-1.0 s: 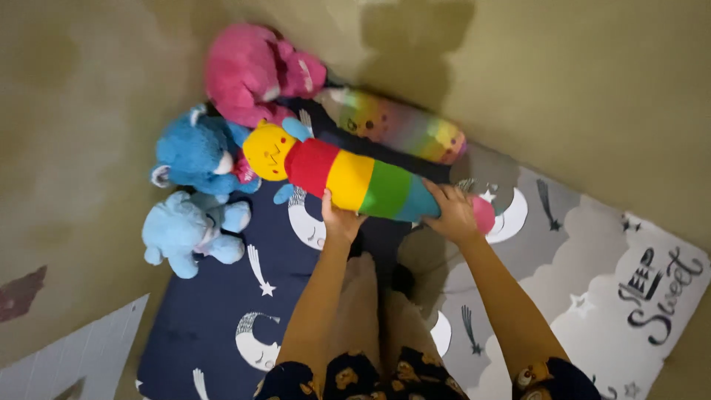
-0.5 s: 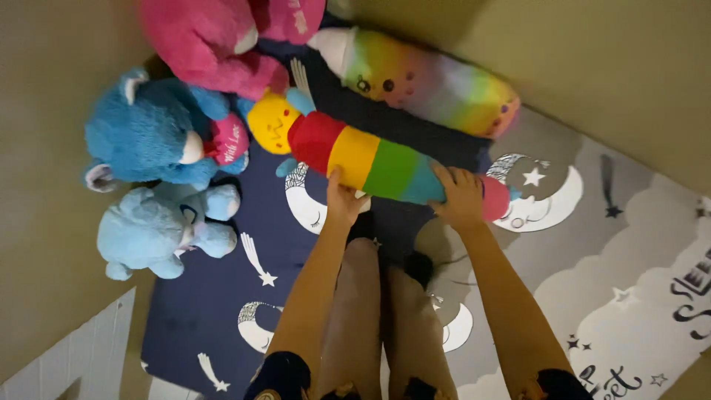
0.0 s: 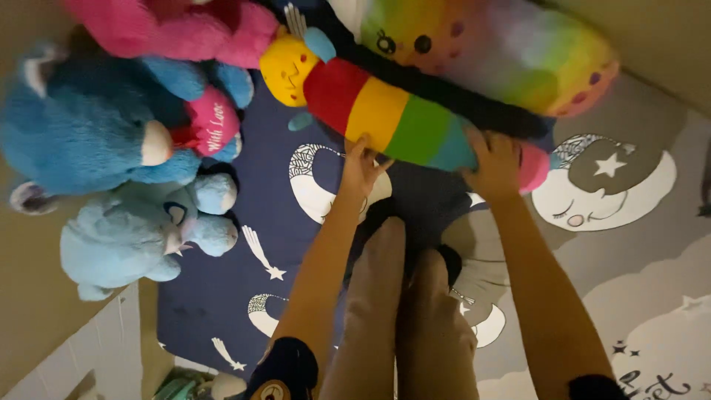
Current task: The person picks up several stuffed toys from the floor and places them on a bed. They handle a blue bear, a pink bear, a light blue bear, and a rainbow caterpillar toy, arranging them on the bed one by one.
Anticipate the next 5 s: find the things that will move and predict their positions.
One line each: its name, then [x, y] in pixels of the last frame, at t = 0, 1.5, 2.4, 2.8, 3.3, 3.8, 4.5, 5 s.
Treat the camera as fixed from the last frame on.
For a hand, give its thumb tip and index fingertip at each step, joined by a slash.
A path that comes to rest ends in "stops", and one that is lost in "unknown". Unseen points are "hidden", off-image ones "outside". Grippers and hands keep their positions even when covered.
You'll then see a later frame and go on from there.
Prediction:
rainbow striped caterpillar plush with yellow head: [402, 124] [405, 95] [388, 110] stops
left hand: [365, 132]/[366, 128] [373, 119]/[361, 89] [350, 179]/[327, 142] [328, 234]/[287, 194] [316, 385]/[252, 341] outside unknown
right hand: [463, 168]/[470, 129] [468, 144]/[477, 105] [470, 188]/[504, 140] [485, 268]/[528, 207] outside/[574, 381] unknown

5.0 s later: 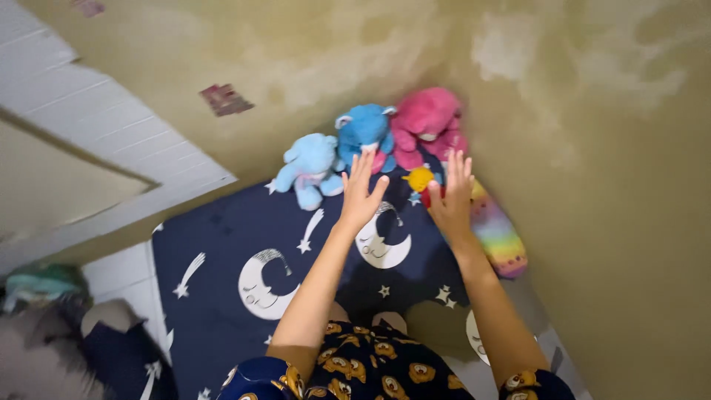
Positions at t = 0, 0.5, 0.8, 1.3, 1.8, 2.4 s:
left hand: [386, 179]/[374, 150] [250, 197]/[234, 168] [176, 209]/[156, 182] [92, 241]/[64, 223] [112, 277]/[71, 270] [169, 342]/[127, 347]
right hand: [430, 185]/[450, 152] [298, 176]/[307, 146] [218, 186]/[219, 155] [132, 205]/[118, 172] [138, 232]/[118, 201] [180, 291]/[154, 266]

